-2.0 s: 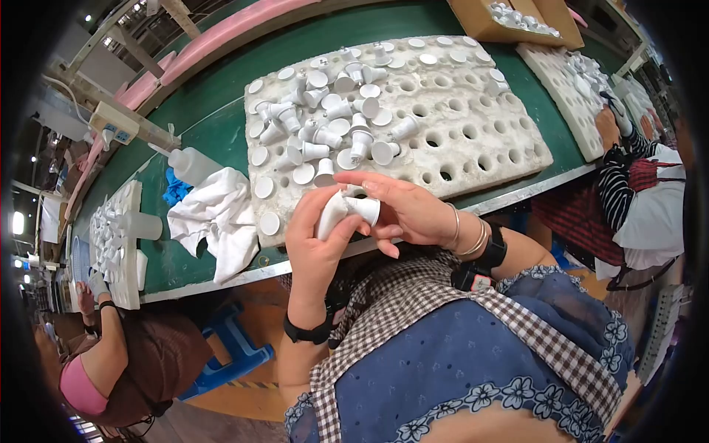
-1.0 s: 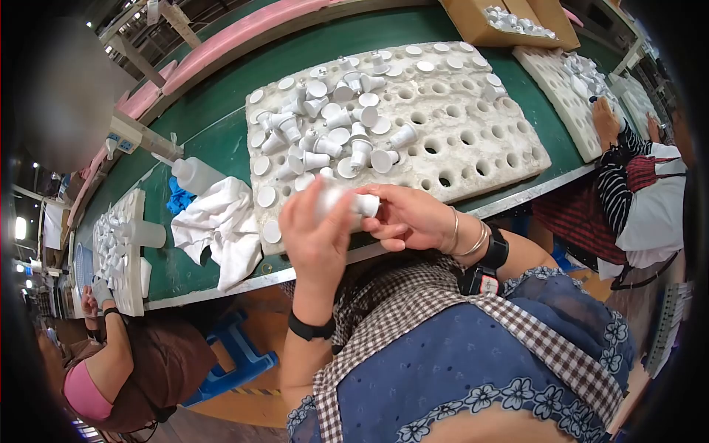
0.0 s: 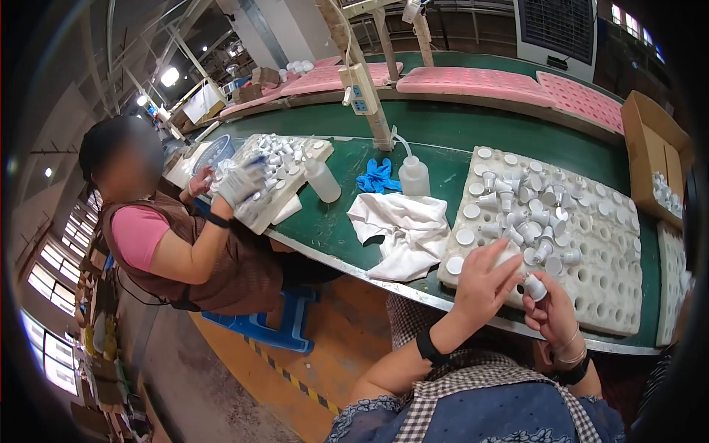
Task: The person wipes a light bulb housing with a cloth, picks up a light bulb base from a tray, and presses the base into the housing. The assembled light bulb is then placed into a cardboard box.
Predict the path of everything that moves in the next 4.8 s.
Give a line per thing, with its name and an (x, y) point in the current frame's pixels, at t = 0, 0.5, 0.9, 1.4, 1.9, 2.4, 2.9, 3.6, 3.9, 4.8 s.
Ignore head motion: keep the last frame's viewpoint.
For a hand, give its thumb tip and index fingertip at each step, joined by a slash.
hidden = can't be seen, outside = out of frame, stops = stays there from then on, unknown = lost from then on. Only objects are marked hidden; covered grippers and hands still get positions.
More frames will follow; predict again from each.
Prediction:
small white wiping cloth: (507, 260) (517, 267) (508, 261) (520, 285) (519, 285) (515, 283) (508, 261) (535, 272) (506, 263) (510, 283)
white light bulb: (534, 288) (531, 291) (535, 290) (539, 290) (540, 291) (534, 289) (533, 288) (545, 284) (561, 282) hidden
left hand: (516, 278)/(519, 256) (524, 290)/(529, 266) (511, 278)/(512, 254) (526, 296)/(526, 268) (525, 296)/(526, 267) (525, 291)/(523, 268) (516, 280)/(516, 249) (537, 287)/(542, 263) (514, 270)/(510, 247) (515, 291)/(517, 267)
right hand: (546, 274)/(528, 278) (540, 286)/(522, 276) (549, 280)/(529, 281) (536, 299)/(529, 285) (554, 282)/(529, 278) (532, 297)/(529, 269) (550, 278)/(529, 276) (555, 276)/(535, 267) (573, 272)/(548, 266) (600, 232)/(596, 227)

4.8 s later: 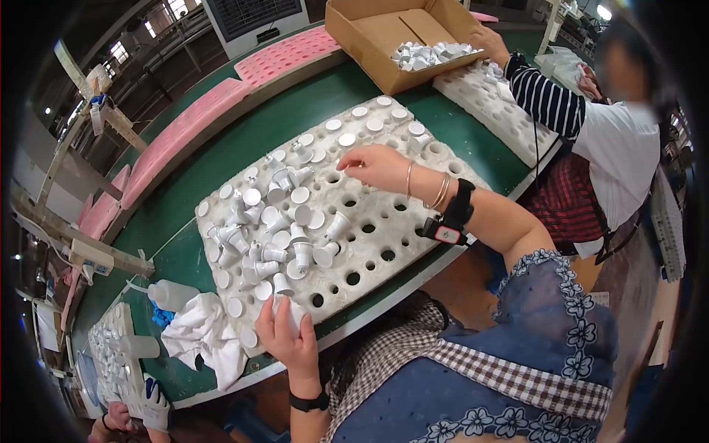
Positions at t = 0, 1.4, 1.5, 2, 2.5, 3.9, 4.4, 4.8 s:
small white wiping cloth: (292, 316) (269, 315) (279, 321) (301, 303) (300, 296) (275, 302) (292, 301) (300, 301)
white light bulb: hidden (329, 267) (323, 296) (321, 298) (322, 298) (329, 290) (329, 291) (331, 302)
left hand: (307, 315)/(284, 300) (280, 321)/(250, 304) (293, 325)/(267, 307) (315, 313)/(300, 297) (319, 309)/(309, 292) (295, 313)/(281, 298) (307, 311)/(295, 293) (314, 313)/(307, 296)
right hand: (348, 173)/(342, 169) (324, 287)/(315, 271) (325, 311)/(310, 299) (316, 310)/(303, 297) (317, 308)/(311, 299) (334, 303)/(311, 265) (330, 300)/(311, 269) (331, 293)/(309, 272)

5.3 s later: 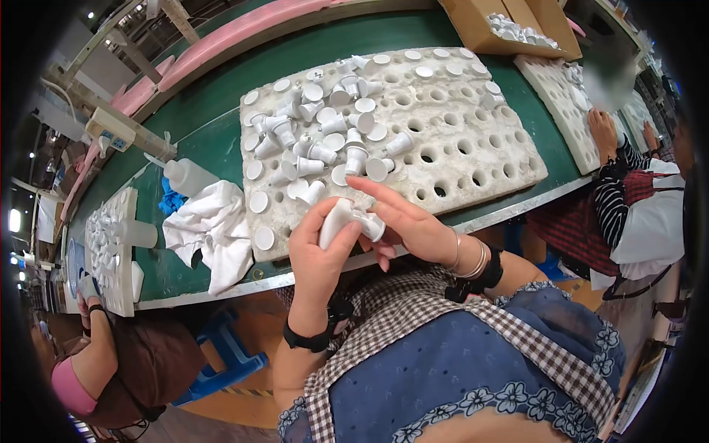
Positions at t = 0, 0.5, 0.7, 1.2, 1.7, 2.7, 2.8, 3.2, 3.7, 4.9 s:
small white wiping cloth: (337, 220) (343, 209) (301, 195) (341, 212) (303, 195) (307, 203) (311, 206) (309, 211) (301, 213) hidden
white light bulb: (370, 225) (366, 214) (358, 212) (369, 213) (365, 210) hidden hidden hidden hidden hidden
left hand: (358, 227)/(351, 204) (348, 223)/(344, 197) (311, 209)/(305, 190) (356, 226)/(356, 204) (325, 210)/(321, 188) (322, 232)/(311, 213) (321, 230)/(310, 211) (324, 229)/(310, 211) (320, 228)/(299, 211) unknown
right hand: (376, 217)/(350, 190) (371, 202)/(345, 197) (371, 206)/(343, 200) (371, 209)/(346, 193) (375, 199)/(338, 198) (453, 55)/(442, 55) (422, 89)/(412, 84) (372, 95)/(364, 85) (360, 208)/(356, 182) unknown

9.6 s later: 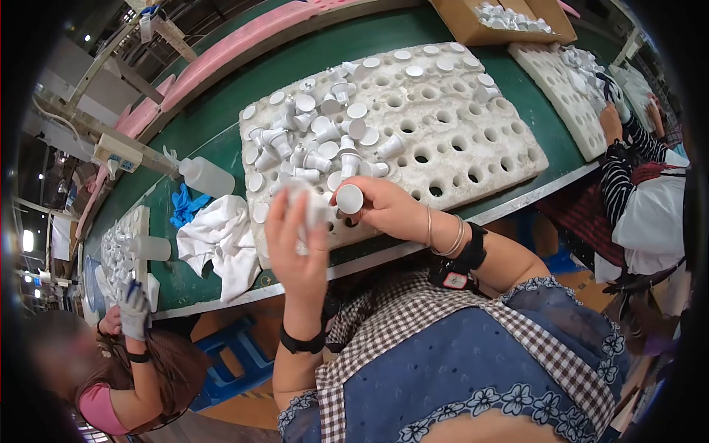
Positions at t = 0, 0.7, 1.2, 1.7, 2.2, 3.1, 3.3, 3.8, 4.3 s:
small white wiping cloth: (306, 208) (293, 190) (315, 198) (337, 183) (332, 208) (338, 194) (358, 208) (344, 202) (317, 184)
white light bulb: (349, 199) (354, 206) (372, 186) (401, 181) (384, 206) (389, 218) (389, 222) (383, 201) (384, 204)
left hand: (311, 220)/(288, 194) (313, 207)/(302, 182) (332, 220)/(314, 190) (346, 212)/(333, 184) (346, 227)/(338, 201) (348, 217)/(349, 192) (356, 218)/(351, 193) (353, 207)/(348, 184) (343, 206)/(343, 182)
right hand: (355, 219)/(331, 200) (353, 222)/(344, 211) (369, 201)/(358, 177) (399, 182)/(387, 164) (387, 222)/(369, 172) (399, 204)/(369, 181) (401, 201)/(368, 181) (386, 214)/(372, 180) (398, 191)/(367, 191)

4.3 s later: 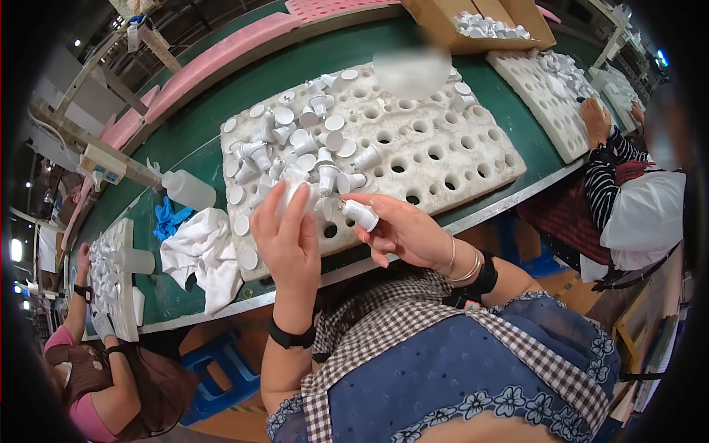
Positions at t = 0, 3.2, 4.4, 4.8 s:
small white wiping cloth: (295, 195) (150, 298) (320, 202) (337, 221)
white light bulb: hidden hidden (326, 171) (360, 206)
left hand: (320, 217)/(319, 193) (151, 310)/(140, 306) (337, 209)/(313, 175) (354, 243)/(344, 198)
right hand: (373, 200)/(343, 201) (376, 24)/(368, 29) (328, 193)/(333, 194) (356, 231)/(361, 221)

